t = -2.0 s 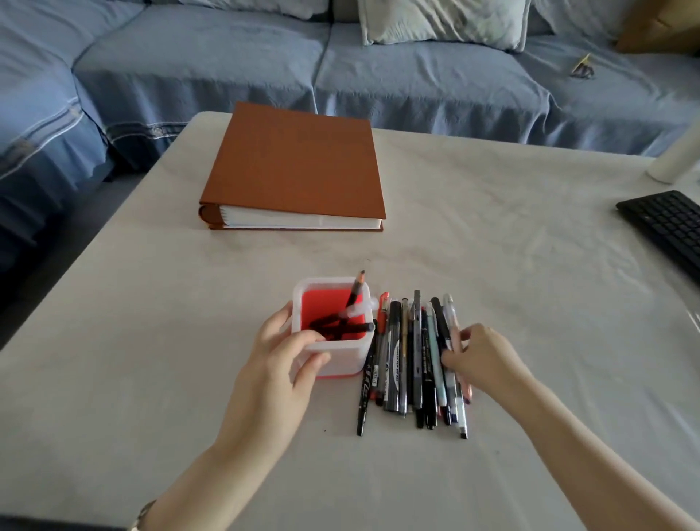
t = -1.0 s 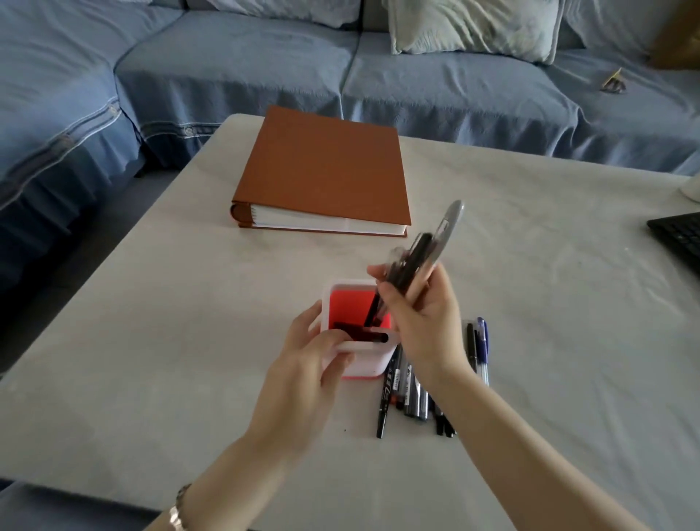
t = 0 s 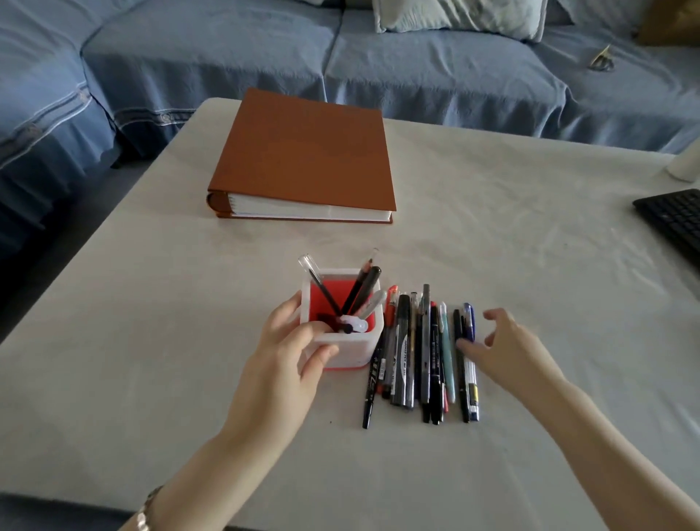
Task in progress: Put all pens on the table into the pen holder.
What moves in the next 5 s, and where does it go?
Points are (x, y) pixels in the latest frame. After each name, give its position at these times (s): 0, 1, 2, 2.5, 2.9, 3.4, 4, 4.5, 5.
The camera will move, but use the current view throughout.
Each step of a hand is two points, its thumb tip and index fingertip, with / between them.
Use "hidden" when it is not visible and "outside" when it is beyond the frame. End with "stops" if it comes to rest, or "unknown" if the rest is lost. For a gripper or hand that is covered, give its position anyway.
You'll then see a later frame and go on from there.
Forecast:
white and red pen holder: (342, 321) (342, 321) (342, 321) (342, 321) (342, 321) (342, 321) (342, 321) (344, 325) (498, 297)
bunch of black, clear and gray pens: (357, 299) (357, 299) (357, 299) (357, 299) (357, 299) (357, 299) (362, 290) (365, 284) (555, 270)
bunch of blue-capped and black pens: (467, 362) (390, 285) (352, 271) (352, 271) (352, 271) (352, 271) (352, 271) (352, 266) (515, 234)
bunch of red marker, black marker and mint pen: (441, 361) (441, 361) (441, 361) (465, 363) (455, 320) (437, 283) (376, 282) (354, 313) (517, 291)
left hand: (335, 347)/(339, 333) (332, 344)/(340, 340) (332, 350)/(336, 334) (333, 348)/(334, 331) (335, 335)/(329, 304) (358, 317)/(357, 292) (328, 278)/(324, 248) (321, 286)/(340, 261) (368, 344)/(348, 319)
right hand: (457, 338)/(481, 315) (349, 295)/(373, 243) (438, 329)/(468, 308) (449, 338)/(465, 351) (446, 284)/(445, 296) (447, 260)/(433, 263) (365, 286)/(396, 221) (331, 349)/(358, 259) (458, 324)/(516, 270)

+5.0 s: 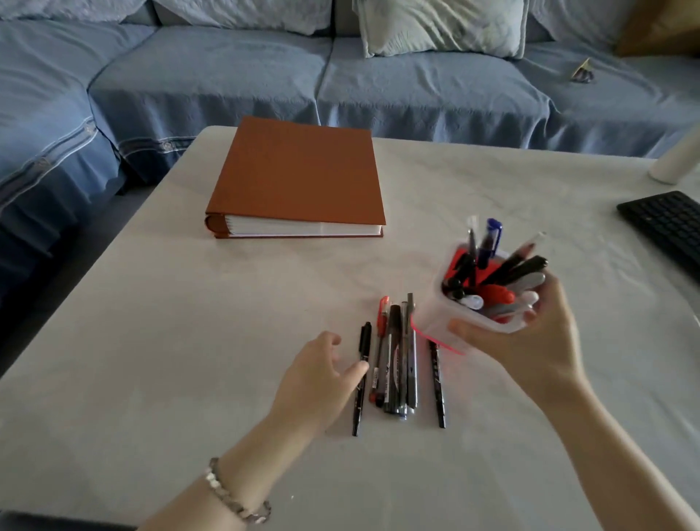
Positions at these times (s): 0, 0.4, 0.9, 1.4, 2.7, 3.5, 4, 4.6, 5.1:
white and red pen holder: (477, 302) (487, 344) (515, 344) (512, 349) (522, 349) (514, 345) (512, 346) (519, 349) (514, 346)
bunch of black, clear and gray pens: (521, 275) (539, 323) (564, 322) (566, 323) (572, 323) (568, 325) hidden hidden hidden
bunch of blue-capped and black pens: (489, 243) (503, 288) (517, 293) (530, 295) (550, 298) (546, 296) (541, 296) (553, 299) (549, 299)
bunch of red marker, black marker and mint pen: (495, 297) (522, 337) (546, 336) (557, 326) (560, 336) hidden hidden hidden hidden
bunch of orange pen and black marker: (371, 363) (404, 334) (488, 221) (567, 225) (586, 320) (581, 325) (591, 326) (598, 322) (584, 318)
bunch of thick black marker and clear pens: (393, 359) (393, 359) (393, 359) (393, 359) (393, 359) (379, 333) (512, 241) (514, 338) (499, 330)
bunch of dark pens with translucent cap: hidden hidden hidden hidden hidden (422, 403) (422, 403) (422, 403) (414, 360)
left hand: (361, 354)/(342, 331) (377, 346)/(364, 339) (439, 243)/(437, 215) (516, 238)/(517, 223) (527, 299)/(525, 261) (394, 311)/(396, 306) (532, 239)/(535, 226) (515, 301)/(542, 274) (420, 353)/(396, 331)
right hand: (443, 330)/(492, 276) (472, 370)/(512, 329) (489, 372)/(533, 324) (485, 372)/(538, 343) (496, 371)/(534, 331) (488, 370)/(536, 326) (490, 373)/(525, 324) (492, 366)/(530, 322) (487, 370)/(533, 317)

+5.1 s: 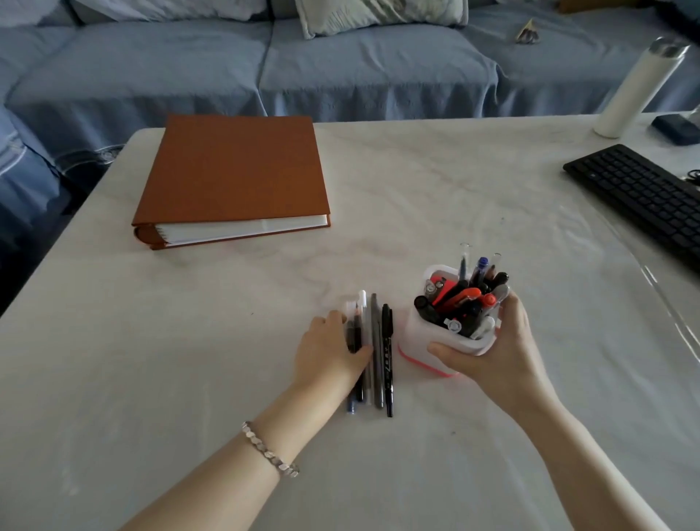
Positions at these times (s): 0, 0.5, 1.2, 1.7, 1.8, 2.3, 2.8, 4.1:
bunch of dark pens with translucent cap: (354, 353) (319, 302) (437, 251) (440, 277) (438, 277) (438, 277) (439, 275) hidden
bunch of gray and white pens: (372, 349) (372, 349) (372, 349) (372, 349) (371, 348) (348, 338) (402, 201) (462, 281)
left hand: (369, 342)/(345, 323) (331, 298)/(339, 306) (454, 242)/(466, 192) (373, 307)/(336, 278) (374, 340)/(343, 314) (347, 337)/(338, 338) (416, 225)/(421, 208) (394, 346)/(376, 334)

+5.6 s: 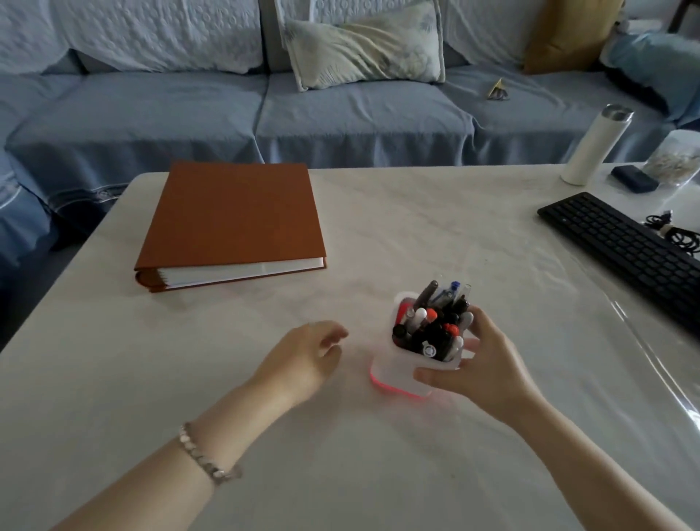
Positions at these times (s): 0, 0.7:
white and red pen holder: (421, 348) (316, 282)
bunch of blue-capped and black pens: (453, 291) (324, 224)
bunch of thick black marker and clear pens: (405, 335) (296, 265)
bunch of gray and white pens: (418, 317) (299, 248)
slim black marker with white lettering: (425, 297) (292, 228)
left hand: (333, 343)/(346, 333) (213, 352)/(219, 357)
right hand: (414, 380)/(433, 311) (330, 298)/(337, 235)

